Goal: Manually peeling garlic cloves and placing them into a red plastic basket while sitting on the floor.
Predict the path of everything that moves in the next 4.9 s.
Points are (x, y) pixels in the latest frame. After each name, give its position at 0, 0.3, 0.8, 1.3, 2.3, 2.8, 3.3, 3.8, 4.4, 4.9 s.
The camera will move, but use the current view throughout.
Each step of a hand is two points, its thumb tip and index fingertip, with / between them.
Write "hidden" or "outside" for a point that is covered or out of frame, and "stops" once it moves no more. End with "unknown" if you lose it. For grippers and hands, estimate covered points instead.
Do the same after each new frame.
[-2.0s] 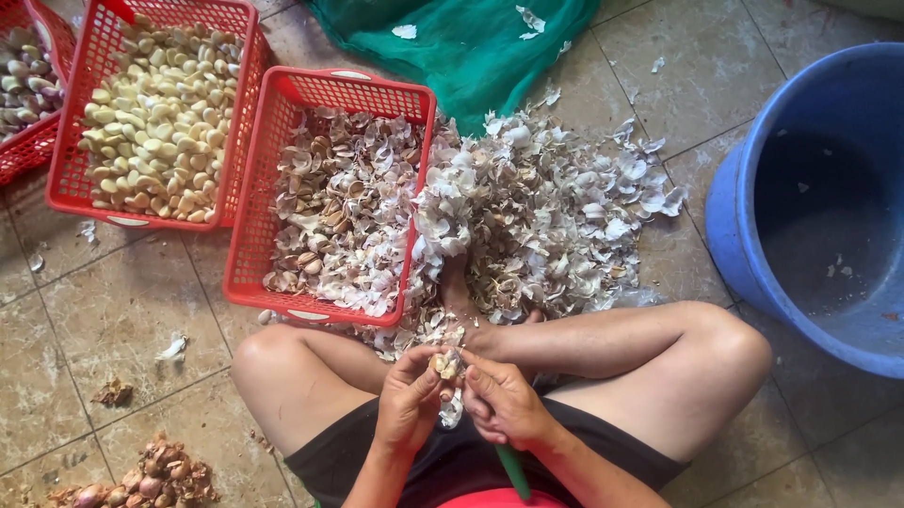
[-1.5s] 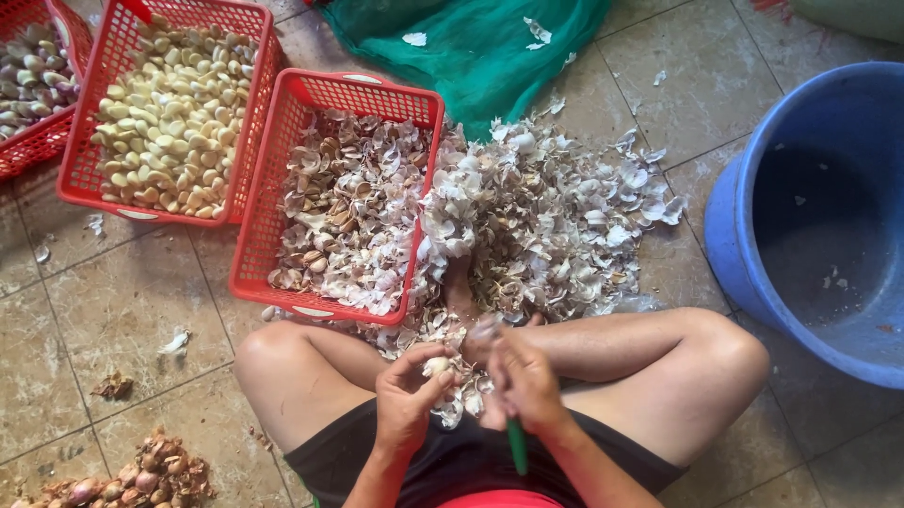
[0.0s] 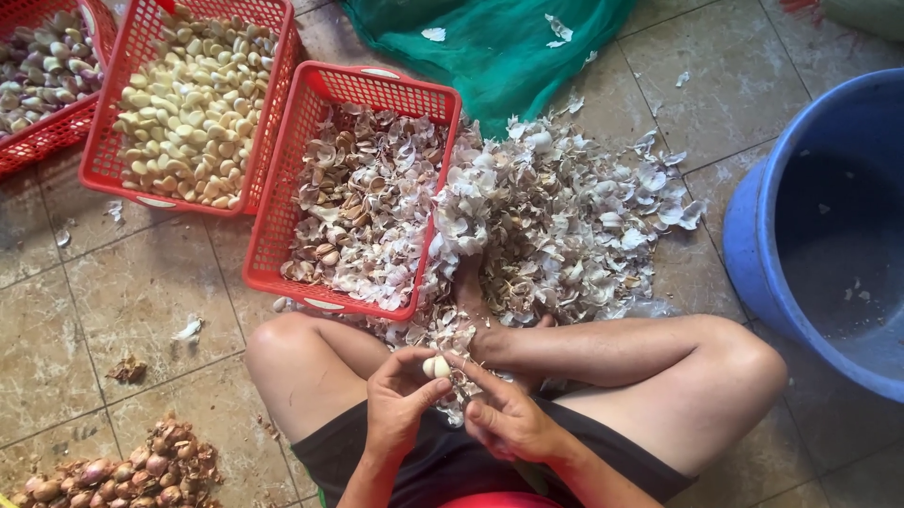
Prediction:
left hand: (446, 385)/(434, 354) (446, 390)/(428, 365) (439, 379)/(433, 342) (453, 386)/(440, 349) (446, 383)/(450, 347) (449, 375)/(455, 347) (451, 375)/(442, 366) (458, 387)/(456, 373) (444, 372)/(440, 349) (441, 367)/(438, 348)
right hand: (472, 407)/(448, 354) (471, 400)/(446, 356) (481, 381)/(457, 344) (469, 393)/(448, 350) (473, 382)/(453, 349) (481, 374)/(460, 342) (470, 397)/(459, 348) (470, 398)/(453, 362) (478, 386)/(461, 355) (471, 395)/(464, 344)

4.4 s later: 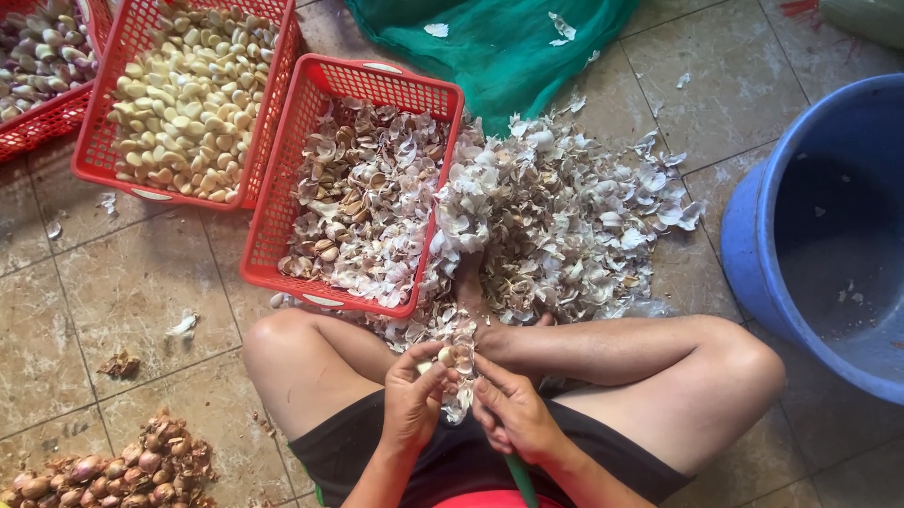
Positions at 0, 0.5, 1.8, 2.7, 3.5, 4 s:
green-handled knife: (504, 442) (502, 431) (498, 434) (505, 428) (511, 420) (517, 407)
garlic cloves: (442, 358) (436, 358) (438, 370) (438, 361) (413, 349) hidden
left hand: (444, 369)/(440, 346) (441, 364)/(438, 345) (450, 382)/(440, 364) (429, 366)/(436, 344) (403, 348)/(414, 332) (310, 184)/(313, 172)
right hand: (478, 384)/(461, 352) (472, 393)/(464, 341) (464, 401)/(450, 352) (482, 375)/(468, 337) (490, 361)/(486, 330) (501, 359)/(502, 335)

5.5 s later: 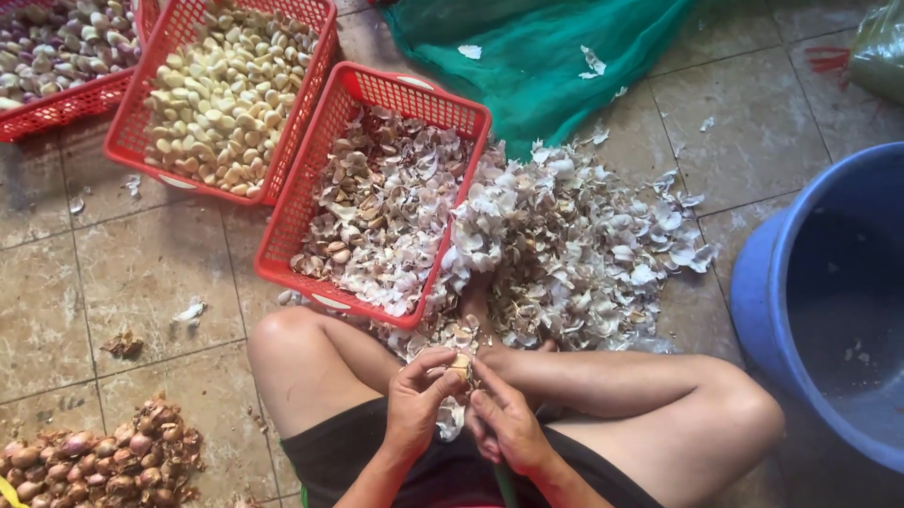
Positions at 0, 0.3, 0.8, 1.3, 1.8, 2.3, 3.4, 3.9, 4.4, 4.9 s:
green-handled knife: (493, 446) (496, 454) (498, 448) (510, 431) (497, 444) (496, 452) (499, 458) (501, 461) (509, 447) (498, 453)
garlic cloves: (458, 364) (457, 372) (457, 373) (440, 383) (445, 389) (443, 381) (442, 393) (443, 397) (446, 404) (442, 396)
left hand: (455, 380)/(456, 359) (463, 389)/(459, 362) (445, 383)/(450, 357) (453, 389)/(451, 362) (449, 404)/(448, 383) (441, 395)/(445, 361) (450, 413)/(441, 400) (450, 413)/(439, 408) (460, 429)/(437, 410) (452, 410)/(444, 384)
right hand: (475, 399)/(467, 358) (477, 399)/(463, 357) (487, 377)/(458, 362) (490, 391)/(486, 344) (468, 400)/(455, 365) (461, 422)/(451, 369) (464, 422)/(448, 379) (464, 421)/(447, 380) (494, 374)/(472, 353) (467, 425)/(455, 374)

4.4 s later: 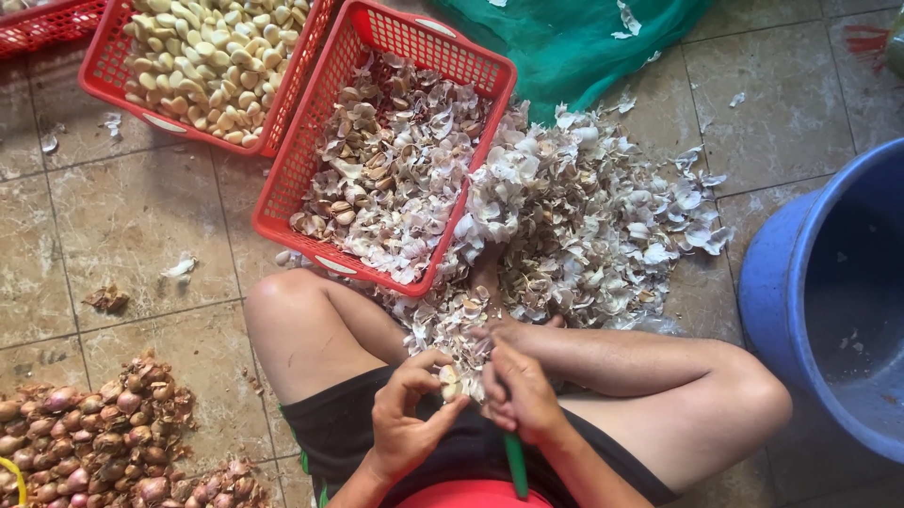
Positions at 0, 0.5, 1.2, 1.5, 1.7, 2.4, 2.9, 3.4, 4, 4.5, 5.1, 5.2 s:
garlic cloves: (449, 381) (446, 372) (437, 362) (439, 375) (439, 380) (443, 383) (437, 382) (429, 364) stops
left hand: (463, 407)/(440, 387) (455, 387)/(449, 361) (443, 381)/(437, 353) (448, 392)/(445, 363) (449, 394)/(447, 371) (445, 400)/(442, 384) (440, 397)/(433, 384) (427, 377)/(435, 352) (427, 373)/(436, 343) (444, 384)/(440, 357) (445, 379)/(440, 367) (436, 368)/(438, 360)
right hand: (497, 351)/(474, 329) (470, 403)/(457, 349) (497, 370)/(486, 328) (463, 412)/(452, 355) (462, 405)/(447, 359) (470, 419)/(452, 364) (464, 413)/(445, 370) (473, 398)/(459, 346) (492, 366)/(477, 335) (456, 405)/(442, 353) (468, 386)/(447, 354) (472, 382)/(447, 354)

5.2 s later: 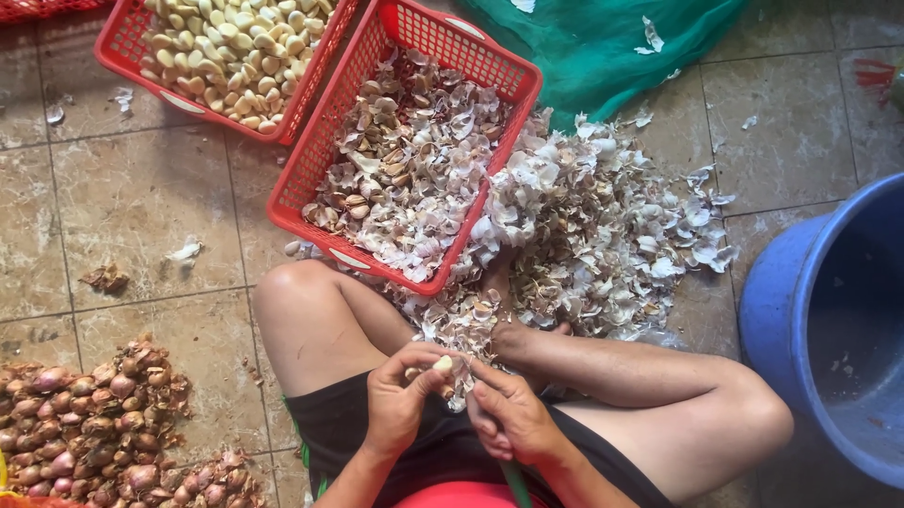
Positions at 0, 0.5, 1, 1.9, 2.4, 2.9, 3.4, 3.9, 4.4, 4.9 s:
green-handled knife: (499, 443) (496, 437) (515, 418) (495, 431) (501, 430) (500, 434) (498, 431) (500, 416) (501, 414) (492, 428)
left hand: (443, 372)/(445, 365) (441, 360)/(442, 340) (449, 375)/(448, 346) (455, 377)/(448, 366) (444, 371)/(431, 368) (440, 376)/(439, 341) (432, 373)/(426, 351) (432, 378)/(425, 358) (429, 379)/(422, 365) (431, 379)/(428, 357)
right hand: (477, 388)/(452, 359) (485, 388)/(462, 353) (482, 396)/(475, 332) (468, 390)/(450, 349) (474, 391)/(462, 333) (475, 393)/(456, 342) (472, 394)/(457, 337) (473, 391)/(459, 341) (469, 384)/(456, 337) (461, 381)/(444, 340)

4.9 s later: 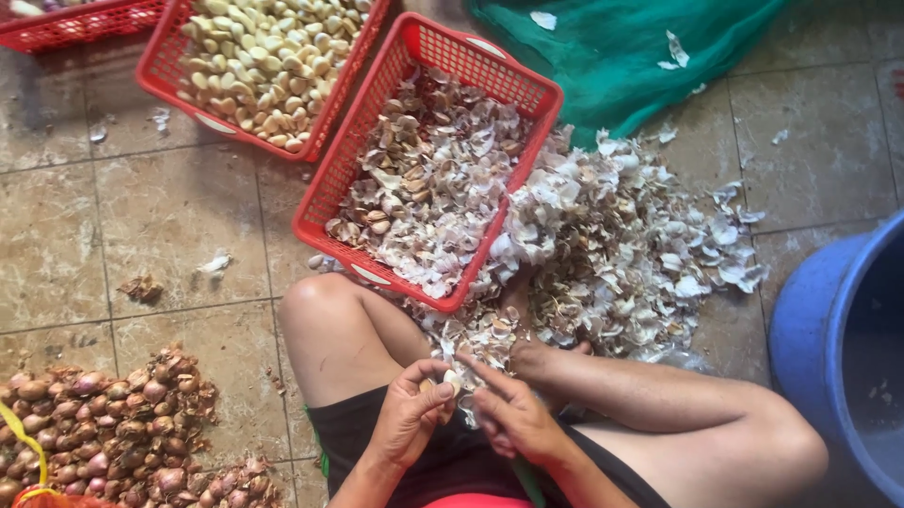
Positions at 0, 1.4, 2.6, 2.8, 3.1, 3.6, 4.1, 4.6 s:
green-handled knife: (507, 443) (514, 448) (523, 429) (513, 440) (510, 442) (509, 443) (514, 440) (506, 439)
garlic cloves: (449, 381) (452, 363) (451, 362) (456, 369) (458, 377) (455, 380) (453, 370) (431, 343)
left hand: (447, 391)/(445, 369) (450, 372)/(449, 351) (450, 376)/(445, 348) (463, 387)/(453, 354) (465, 397)/(457, 372) (462, 401)/(460, 368) (452, 388)/(445, 361) (428, 353)/(427, 331)
right hand: (477, 394)/(461, 352) (495, 408)/(475, 355) (523, 367)/(516, 332) (486, 404)/(480, 346) (486, 396)/(469, 355) (481, 419)/(464, 367) (495, 388)/(482, 344) (491, 380)/(481, 350)

